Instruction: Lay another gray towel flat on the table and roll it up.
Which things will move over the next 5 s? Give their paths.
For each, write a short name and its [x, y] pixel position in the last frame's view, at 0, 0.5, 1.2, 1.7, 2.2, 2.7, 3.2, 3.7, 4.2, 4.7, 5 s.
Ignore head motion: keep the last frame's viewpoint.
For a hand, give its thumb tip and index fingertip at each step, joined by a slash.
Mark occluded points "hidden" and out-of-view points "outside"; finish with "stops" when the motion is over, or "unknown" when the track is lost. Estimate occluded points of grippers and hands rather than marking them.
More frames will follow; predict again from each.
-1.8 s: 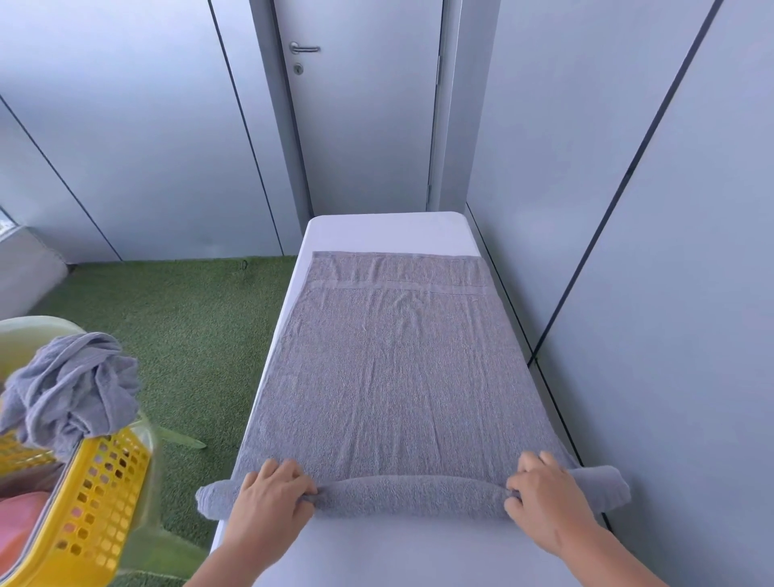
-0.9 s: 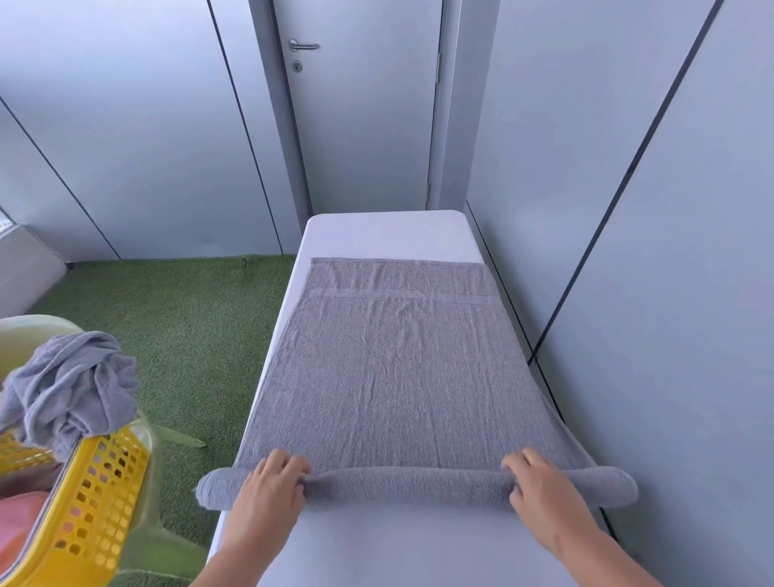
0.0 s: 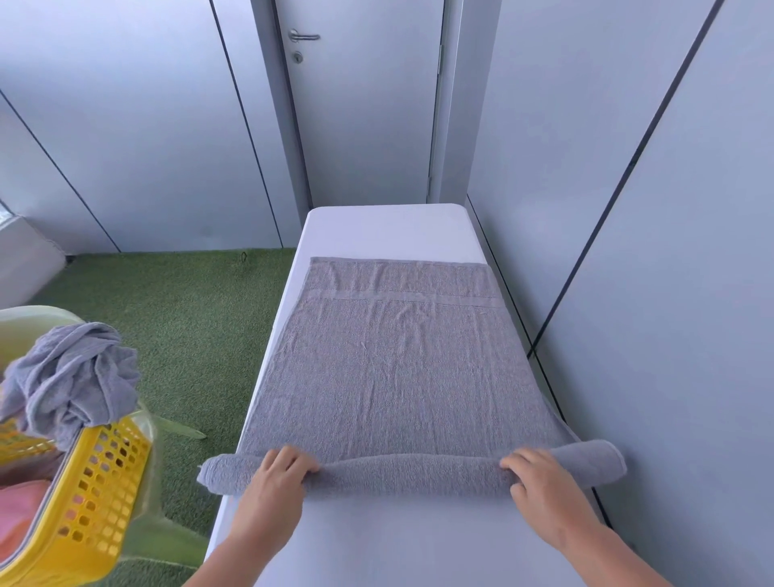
gray towel: [403, 387] [405, 397] [407, 400] [404, 393] [405, 401] [405, 403] [408, 407] [407, 417] [409, 411] [411, 420] [411, 419]
left hand: [293, 491]/[315, 476] [300, 495]/[310, 490] [297, 493]/[302, 491] [296, 505]/[307, 470] [292, 475]/[300, 467] [299, 499]/[306, 480] [301, 478]/[305, 474] [295, 491]/[300, 482] [299, 499]/[308, 468] [303, 466]/[306, 465] [301, 507]/[311, 471]
right hand: [523, 494]/[501, 475] [514, 478]/[517, 494] [525, 490]/[530, 495] [535, 516]/[518, 483] [527, 471]/[531, 481] [528, 494]/[538, 496] [526, 494]/[532, 498] [535, 491]/[546, 499] [538, 519]/[539, 508] [543, 492]/[539, 487] [539, 524]/[533, 501]

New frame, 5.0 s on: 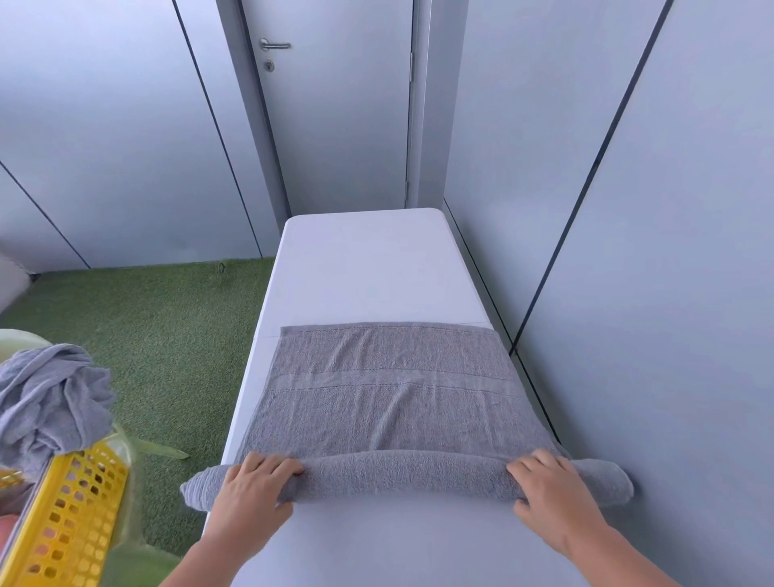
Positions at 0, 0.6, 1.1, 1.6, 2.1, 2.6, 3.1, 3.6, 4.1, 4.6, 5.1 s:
gray towel: [397, 424] [398, 431] [399, 445] [402, 437] [402, 445] [406, 456] [408, 454] [411, 464] [413, 455] [415, 467] [416, 475]
left hand: [288, 522]/[298, 484] [292, 477]/[292, 475] [280, 502]/[290, 495] [304, 508]/[311, 477] [297, 483]/[306, 466] [298, 509]/[306, 490] [304, 488]/[311, 474] [309, 477]/[315, 478] [311, 510]/[312, 478] [317, 473]/[318, 470] [312, 482]/[315, 472]
right hand: [526, 519]/[519, 496] [524, 490]/[525, 481] [527, 505]/[544, 504] [517, 515]/[511, 494] [518, 480]/[509, 472] [519, 493]/[528, 495] [527, 511]/[520, 489] [522, 480]/[527, 492] [532, 514]/[518, 477] [528, 494]/[518, 473] [522, 467]/[516, 465]

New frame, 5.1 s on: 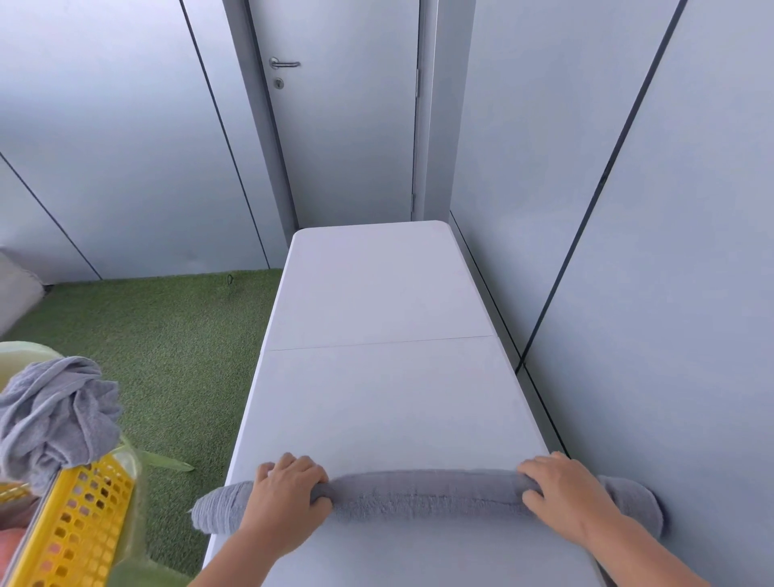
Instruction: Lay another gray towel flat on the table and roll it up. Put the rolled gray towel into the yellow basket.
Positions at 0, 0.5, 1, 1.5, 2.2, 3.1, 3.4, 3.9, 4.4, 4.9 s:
gray towel: [423, 495] [424, 480] [422, 480] [394, 383] [406, 474] [154, 526] outside outside outside outside
left hand: [318, 500]/[321, 490] [401, 507]/[393, 453] [306, 533]/[309, 473] [369, 460]/[333, 433] [400, 530]/[400, 432] outside/[65, 508] outside outside outside outside
right hand: [532, 488]/[526, 485] [455, 504]/[456, 466] [544, 522]/[534, 471] [435, 447]/[460, 426] [416, 527]/[402, 439] [236, 518]/[207, 432] outside outside outside outside

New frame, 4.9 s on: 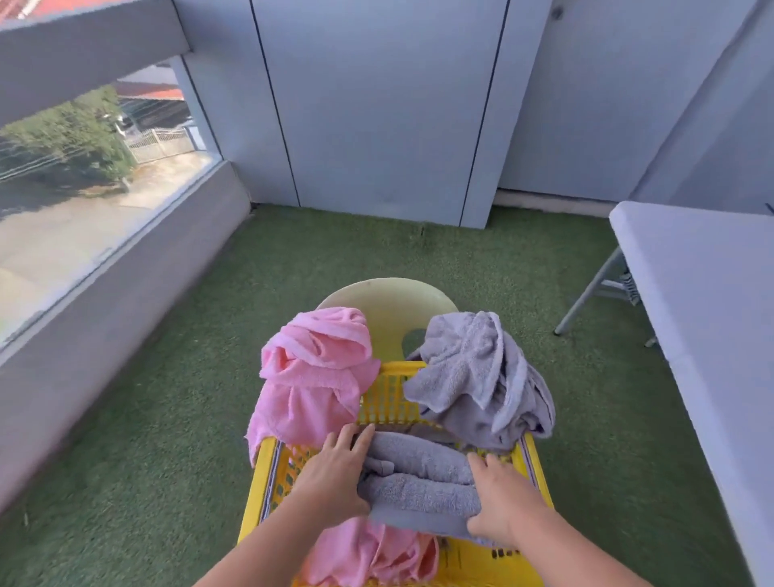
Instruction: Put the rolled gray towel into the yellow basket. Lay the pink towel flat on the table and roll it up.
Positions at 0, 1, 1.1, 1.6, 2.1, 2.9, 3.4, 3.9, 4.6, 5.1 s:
gray towel: [418, 484] [456, 489] [457, 494] [454, 506] [454, 482] [454, 482] [454, 482] [454, 482] hidden hidden
pink towel: [369, 553] [369, 553] [369, 553] [369, 553] [370, 542] [370, 533] [446, 470] outside outside outside
left hand: [366, 506]/[372, 421] [424, 459]/[451, 441] [421, 464]/[438, 452] [428, 442]/[447, 430] [364, 468]/[361, 453] [364, 468]/[349, 488] [476, 482]/[477, 474] outside outside outside
right hand: [473, 521]/[468, 452] [451, 525]/[498, 477] [453, 526]/[497, 476] [453, 534]/[494, 487] [369, 505]/[400, 455] [385, 498]/[377, 463] [528, 508]/[496, 463] outside outside outside

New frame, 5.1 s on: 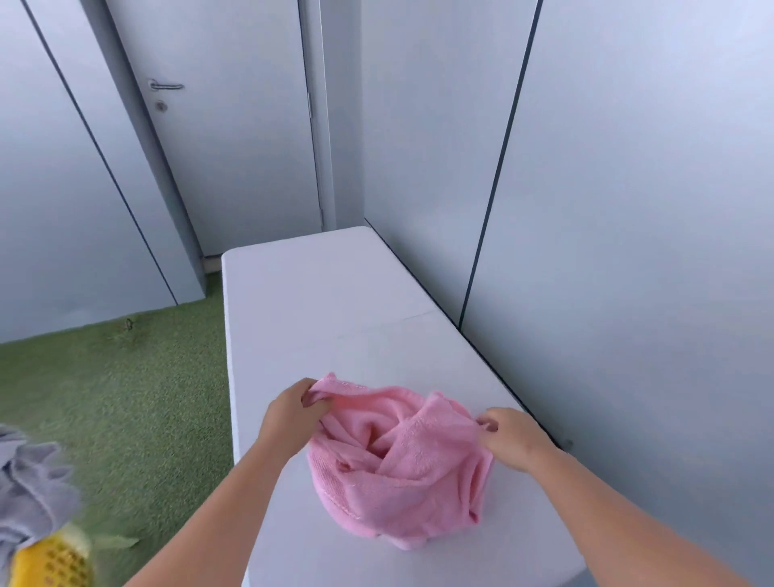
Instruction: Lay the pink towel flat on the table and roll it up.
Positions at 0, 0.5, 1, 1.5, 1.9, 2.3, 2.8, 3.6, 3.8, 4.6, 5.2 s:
pink towel: [399, 460] [441, 438] [431, 414] [429, 411] [413, 418] [407, 441] [400, 360] [344, 31] [347, 88] [356, 282] [378, 369]
left hand: [329, 402]/[324, 405] [370, 377]/[372, 365] [308, 407]/[311, 408] [334, 368]/[325, 385] [282, 415]/[292, 405] [368, 446]/[369, 454] [384, 350]/[377, 345] [137, 31]/[153, 17] [122, 92]/[140, 84] [158, 411]/[181, 404] outside/[204, 557]
right hand: [485, 439]/[480, 440] [460, 337]/[470, 343] [516, 292]/[516, 301] [488, 301]/[510, 309] [494, 334]/[503, 348] [449, 429]/[442, 425] [420, 339]/[412, 341] [444, 51]/[461, 49] [459, 84]/[463, 73] [513, 291]/[494, 279] [592, 398]/[564, 381]

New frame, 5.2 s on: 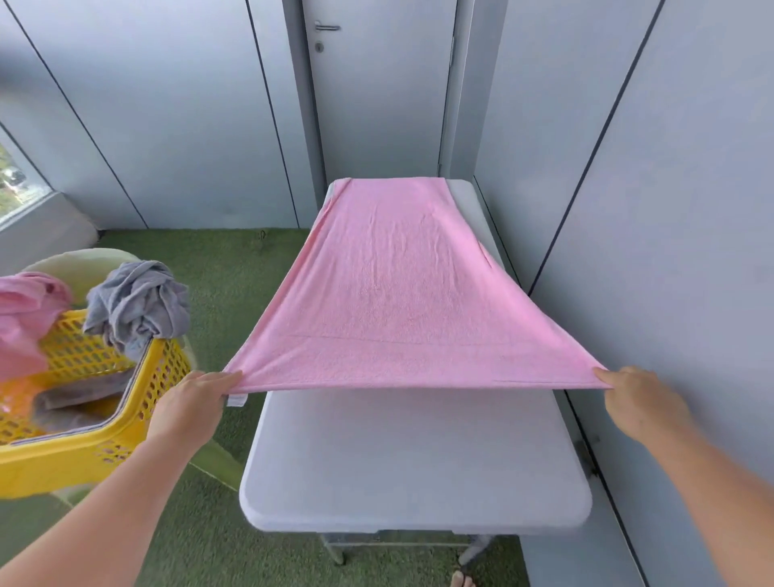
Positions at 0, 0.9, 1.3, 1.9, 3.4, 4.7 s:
pink towel: [402, 290] [407, 365] [402, 365] [412, 347] [403, 346] [405, 322]
left hand: [213, 395]/[237, 372] [205, 530]/[225, 500] [204, 548]/[223, 516] [216, 496]/[216, 498] [243, 521]/[261, 498] [269, 459]/[267, 457]
right hand: [620, 389]/[597, 366] [661, 547]/[631, 507] [662, 559]/[634, 515] [633, 499]/[627, 507] [591, 538]/[568, 506] [563, 449]/[580, 465]

